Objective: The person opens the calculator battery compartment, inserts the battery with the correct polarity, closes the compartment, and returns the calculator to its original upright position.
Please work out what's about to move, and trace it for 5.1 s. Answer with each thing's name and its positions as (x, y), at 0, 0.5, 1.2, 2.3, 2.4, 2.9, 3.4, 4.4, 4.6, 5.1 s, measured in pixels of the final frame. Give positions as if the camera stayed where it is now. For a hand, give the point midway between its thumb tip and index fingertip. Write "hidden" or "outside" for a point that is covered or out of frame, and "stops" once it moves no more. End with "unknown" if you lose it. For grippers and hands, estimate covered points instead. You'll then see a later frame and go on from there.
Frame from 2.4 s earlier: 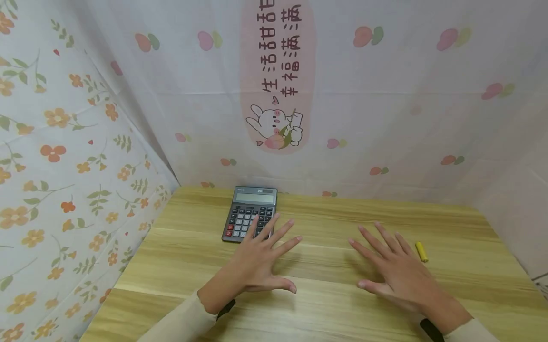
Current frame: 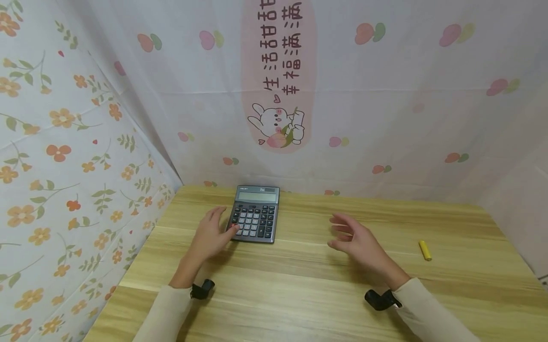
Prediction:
gray desktop calculator: (254, 215) (254, 215) (254, 215) (254, 214) (254, 215) (255, 215) (261, 217) (282, 227) (287, 230) (297, 235)
left hand: (233, 217) (233, 217) (235, 220) (240, 223) (240, 223) (240, 224) (246, 227) (264, 237) (269, 239) (280, 242)
right hand: (333, 228) (318, 216) (295, 210) (281, 214) (280, 215) (279, 217) (285, 220) (309, 231) (315, 234) (328, 240)

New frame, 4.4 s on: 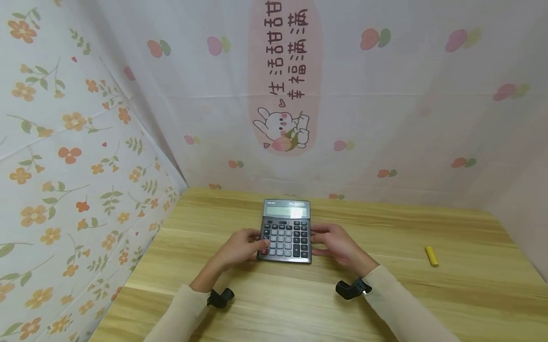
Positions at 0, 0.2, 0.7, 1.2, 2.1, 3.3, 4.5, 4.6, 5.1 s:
gray desktop calculator: (286, 230) (291, 233) (301, 238) (311, 243) (325, 253) (336, 262) stops
left hand: (268, 240) (273, 242) (284, 245) (293, 250) (305, 261) (316, 271) (315, 273) (314, 273) (311, 278)
right hand: (313, 234) (319, 237) (332, 244) (342, 249) (359, 259) (372, 270) (375, 273) (375, 273) (375, 265)

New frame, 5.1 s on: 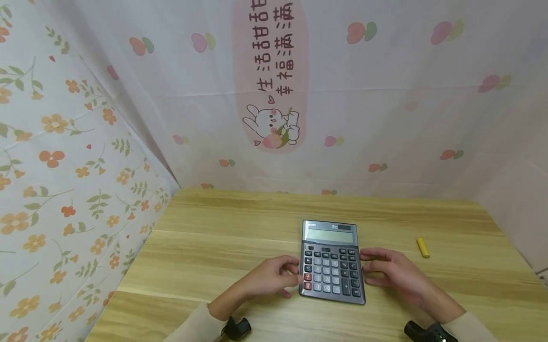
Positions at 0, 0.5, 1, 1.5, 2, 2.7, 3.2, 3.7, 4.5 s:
left hand: (305, 274) (303, 284) (304, 289) (305, 291) (305, 289) (305, 284) (305, 286) (308, 283) (303, 273)
right hand: (368, 259) (370, 236) (364, 230) (359, 230) (359, 231) (359, 232) (360, 232) (362, 233) (361, 238)

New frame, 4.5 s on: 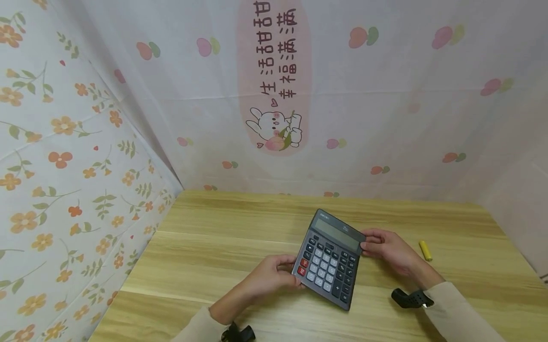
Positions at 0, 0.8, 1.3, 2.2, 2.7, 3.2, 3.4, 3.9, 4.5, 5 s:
gray desktop calculator: (330, 258) (324, 247) (322, 244) (324, 244) (327, 244) (329, 246) (331, 248) (332, 254) (333, 262) (330, 264)
left hand: (306, 274) (292, 246) (291, 235) (287, 247) (290, 260) (296, 262) (296, 263) (300, 266) (296, 265) (294, 263)
right hand: (363, 241) (362, 250) (357, 256) (354, 253) (356, 254) (357, 253) (359, 253) stops

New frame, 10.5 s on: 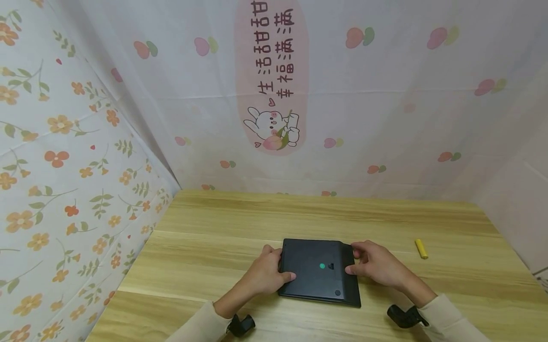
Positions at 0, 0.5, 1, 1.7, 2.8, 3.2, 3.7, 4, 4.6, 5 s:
left hand: (291, 263) (292, 262) (297, 255) (316, 265) unknown
right hand: (351, 258) (353, 257) (355, 257) (342, 262) (332, 264) stops

